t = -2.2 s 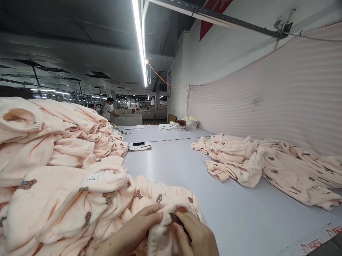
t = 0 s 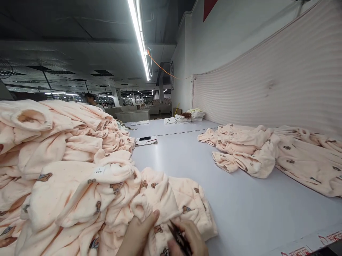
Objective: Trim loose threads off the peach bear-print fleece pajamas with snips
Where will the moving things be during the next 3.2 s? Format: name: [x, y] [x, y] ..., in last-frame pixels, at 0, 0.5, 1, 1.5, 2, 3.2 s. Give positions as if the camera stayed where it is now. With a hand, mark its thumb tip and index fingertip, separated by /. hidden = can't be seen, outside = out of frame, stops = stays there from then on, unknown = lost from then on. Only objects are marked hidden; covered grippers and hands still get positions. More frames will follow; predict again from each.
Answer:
black thread snips: hidden [178, 233] [215, 197] [196, 207] [197, 205] [184, 212]
peach bear-print fleece pajama piece: [168, 212] [168, 212] [168, 212] [172, 208] [169, 204] [159, 208]
left hand: [159, 209]/[161, 205] [163, 215]/[164, 214] [140, 221]/[149, 210] [182, 203]/[186, 199] [166, 210]/[174, 208] [163, 216]/[171, 206]

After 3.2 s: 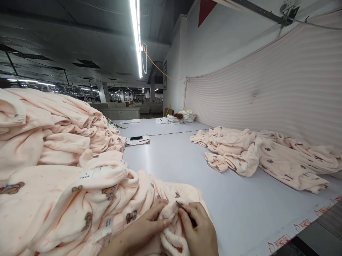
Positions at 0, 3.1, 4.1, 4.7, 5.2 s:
black thread snips: [189, 215] [190, 233] [195, 248] [184, 243] [167, 229]
peach bear-print fleece pajama piece: [163, 213] [147, 229] [152, 245] [149, 252] [138, 248]
left hand: [169, 223]/[176, 211] [128, 249]/[128, 255] outside/[171, 235] [142, 238]/[144, 235] [135, 249]/[139, 251]
right hand: [182, 213]/[179, 210] [185, 226]/[185, 225] [189, 248]/[183, 235] [175, 237]/[173, 236] [165, 227]/[166, 228]

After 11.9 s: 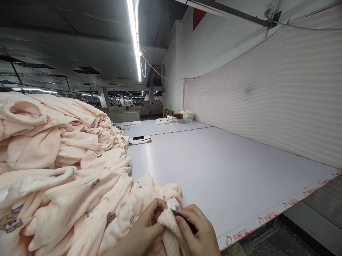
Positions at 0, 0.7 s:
left hand: [167, 225]/[168, 214] [166, 222]/[169, 222]
right hand: [178, 219]/[173, 214] [181, 210]/[182, 211]

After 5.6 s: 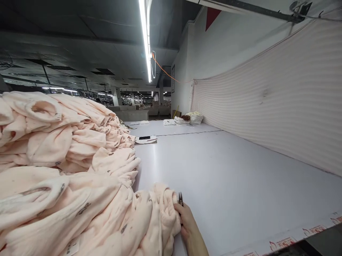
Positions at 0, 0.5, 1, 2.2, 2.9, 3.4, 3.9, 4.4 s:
black thread snips: [181, 201] [186, 231] [190, 218] [176, 230] [165, 217] [169, 210] [173, 205] [164, 201]
peach bear-print fleece pajama piece: [152, 222] [163, 231] [164, 229] [149, 235] [149, 218] [155, 207] [160, 197] [149, 206]
right hand: [170, 199]/[168, 201] [177, 237]/[180, 239] [184, 214]/[179, 208] [171, 225]/[167, 216] [160, 219]/[156, 210] unknown

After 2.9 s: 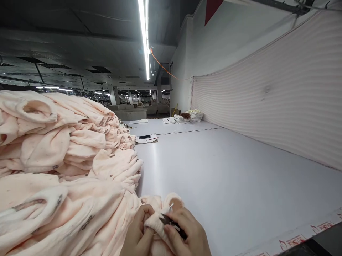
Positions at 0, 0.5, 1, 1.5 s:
black thread snips: [173, 225] [177, 217] [179, 210] [171, 206]
peach bear-print fleece pajama piece: [156, 228] [162, 213] [167, 202] [155, 213]

